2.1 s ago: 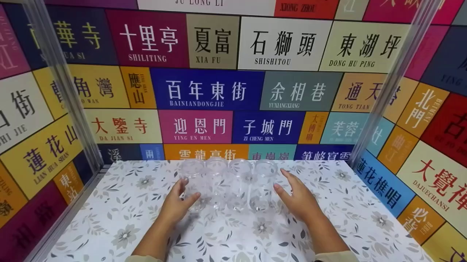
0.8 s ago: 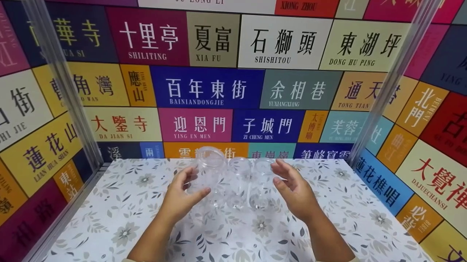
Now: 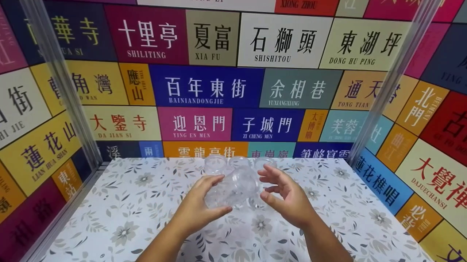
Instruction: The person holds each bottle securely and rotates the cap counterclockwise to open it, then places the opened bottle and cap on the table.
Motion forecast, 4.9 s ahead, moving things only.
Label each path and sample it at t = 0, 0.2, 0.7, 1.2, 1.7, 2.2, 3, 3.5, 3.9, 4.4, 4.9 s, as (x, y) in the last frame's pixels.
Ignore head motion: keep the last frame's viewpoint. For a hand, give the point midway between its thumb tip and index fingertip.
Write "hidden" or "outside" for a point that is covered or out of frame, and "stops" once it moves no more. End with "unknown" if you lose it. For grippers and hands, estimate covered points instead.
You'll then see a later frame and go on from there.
clear plastic bottle: (227, 192) (230, 194) (233, 198) stops
clear plastic screw cap: (243, 180) (249, 185) (254, 191) (258, 193) stops
left hand: (233, 188) (236, 190) (240, 194) (242, 197) stops
right hand: (267, 175) (263, 179) (258, 184) (259, 188) (260, 191) (260, 183) (259, 188) (260, 190) (261, 184) (259, 189) (261, 192)

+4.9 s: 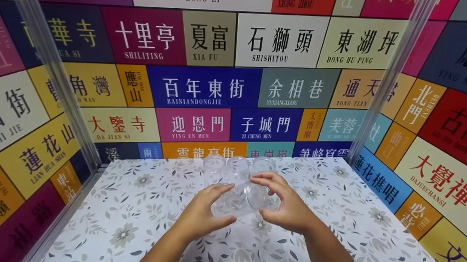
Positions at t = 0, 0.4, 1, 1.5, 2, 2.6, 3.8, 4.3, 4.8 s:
right hand: (260, 192) (258, 189) (258, 185) (257, 187) (259, 190) (259, 184) (260, 181) (258, 185) (262, 189)

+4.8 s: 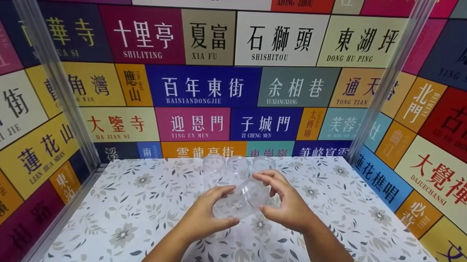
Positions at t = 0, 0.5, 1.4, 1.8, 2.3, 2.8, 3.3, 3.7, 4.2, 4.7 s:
clear plastic bottle: (235, 202) (235, 202) (235, 202) (235, 203) (235, 203) (233, 199) (223, 183) (200, 170) (181, 166) (181, 166)
clear plastic screw cap: (256, 193) (256, 192) (256, 192) (257, 194) (258, 195) (257, 188) (266, 174) (290, 168) (301, 169) (296, 171)
left hand: (243, 199) (243, 198) (243, 199) (244, 200) (244, 201) (241, 197) (226, 182) (204, 168) (188, 160) (183, 159)
right hand: (262, 188) (262, 186) (257, 186) (259, 188) (257, 190) (262, 182) (275, 171) (291, 162) (298, 163) (299, 167)

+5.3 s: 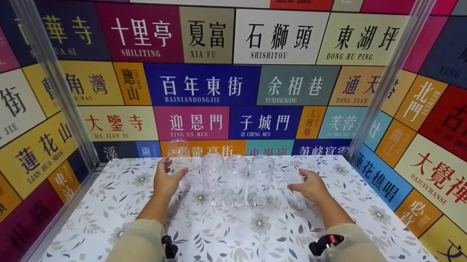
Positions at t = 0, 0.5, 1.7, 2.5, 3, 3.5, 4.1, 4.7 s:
clear plastic bottle: (180, 167) (182, 170) (190, 169) stops
clear plastic screw cap: (295, 180) (293, 190) (286, 191) (285, 194) hidden hidden hidden hidden
clear plastic bottle: (215, 182) (215, 182) (215, 182) (215, 182) (215, 183) (214, 183) (213, 184) (227, 189)
clear plastic screw cap: (213, 161) (213, 161) (213, 161) (213, 161) (213, 162) (213, 162) (214, 163) (234, 170)
left hand: (182, 158) (185, 162) (190, 164) (200, 166) (214, 171) (216, 175) (216, 177) (230, 181)
right hand: (298, 174) (296, 183) (288, 184) (288, 167) (286, 166) (283, 164) (275, 157) (262, 162)

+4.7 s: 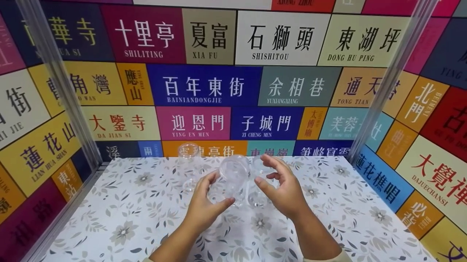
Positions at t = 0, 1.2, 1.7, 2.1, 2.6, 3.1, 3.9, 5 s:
clear plastic bottle: (227, 187) (235, 197) stops
clear plastic screw cap: (235, 170) (253, 188) (252, 187) (252, 189) (251, 186) stops
left hand: (231, 181) (243, 192) stops
right hand: (263, 162) (252, 178) (251, 181) (254, 186) (253, 179) stops

